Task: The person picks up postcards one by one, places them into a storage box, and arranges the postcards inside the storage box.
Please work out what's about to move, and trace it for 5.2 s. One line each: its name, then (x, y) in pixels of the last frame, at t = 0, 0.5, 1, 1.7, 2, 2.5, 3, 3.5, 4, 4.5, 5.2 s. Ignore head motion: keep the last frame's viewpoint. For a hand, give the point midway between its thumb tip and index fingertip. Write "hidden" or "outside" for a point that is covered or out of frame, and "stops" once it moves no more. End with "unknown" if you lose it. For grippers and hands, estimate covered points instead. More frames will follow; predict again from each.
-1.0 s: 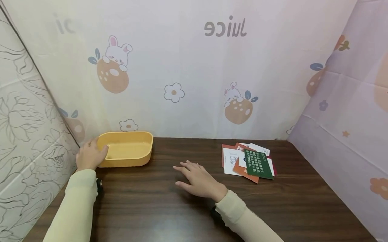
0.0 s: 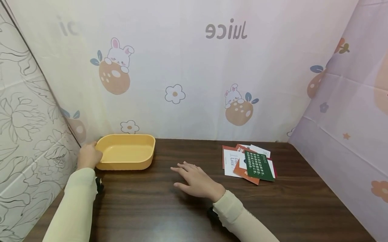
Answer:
yellow plastic storage box: (125, 151) (126, 153) (129, 154) (135, 156) (140, 157) (150, 159) (160, 162) (172, 167) (181, 170) (186, 171) (190, 172)
left hand: (100, 148) (101, 148) (104, 148) (111, 150) (116, 151) (126, 153) (136, 156) (148, 159) (157, 162) (162, 163) (165, 163)

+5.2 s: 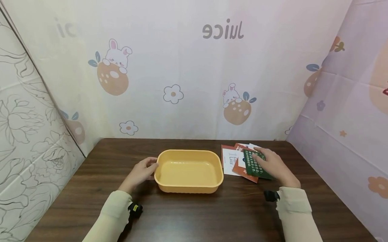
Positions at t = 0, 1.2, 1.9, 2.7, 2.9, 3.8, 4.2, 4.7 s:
green postcard with white text: (255, 165) (256, 164) (256, 164) (256, 164) (256, 162) (252, 156) (247, 154) (230, 149)
right hand: (259, 153) (269, 163) (270, 165) (271, 161) (273, 159) (269, 148) (264, 145) (247, 139)

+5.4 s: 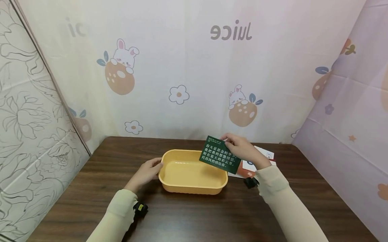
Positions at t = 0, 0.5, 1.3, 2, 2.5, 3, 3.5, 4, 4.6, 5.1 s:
green postcard with white text: (220, 155) (212, 157) (198, 164) (194, 172) (194, 174) (194, 175) stops
right hand: (229, 142) (216, 145) (199, 152) (195, 161) (195, 163) (195, 165) (196, 164) (200, 163) (209, 159) (223, 157)

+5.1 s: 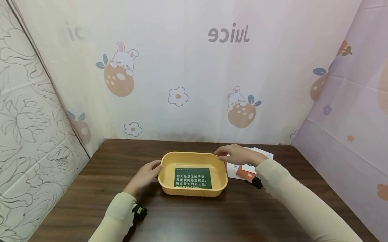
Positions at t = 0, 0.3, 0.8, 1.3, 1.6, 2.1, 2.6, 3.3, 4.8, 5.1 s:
white postcard with blue circles: (248, 167) (248, 167) (248, 167) (248, 167) (248, 167) (256, 168) (256, 167) (256, 165) (254, 154) (249, 153)
right hand: (222, 158) (234, 157) (247, 158) (254, 163) (259, 166) (261, 167) (261, 167) (261, 164) (259, 143) (255, 142)

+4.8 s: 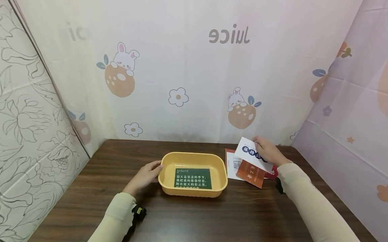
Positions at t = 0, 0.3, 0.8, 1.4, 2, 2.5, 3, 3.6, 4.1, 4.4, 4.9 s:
white postcard with blue circles: (254, 155) (250, 154) (233, 154) (218, 156) (204, 157) (199, 162) (197, 168) (194, 174) (193, 176) stops
right hand: (259, 144) (255, 142) (236, 142) (220, 143) (208, 144) (202, 150) (198, 156) (196, 162) (196, 165) stops

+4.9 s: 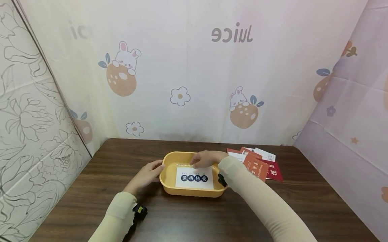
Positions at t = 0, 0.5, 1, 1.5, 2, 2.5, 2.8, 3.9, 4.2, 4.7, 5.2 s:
right hand: (197, 168) (200, 166) (210, 160) (231, 156) (246, 163) (270, 169) (270, 170) (265, 169) stops

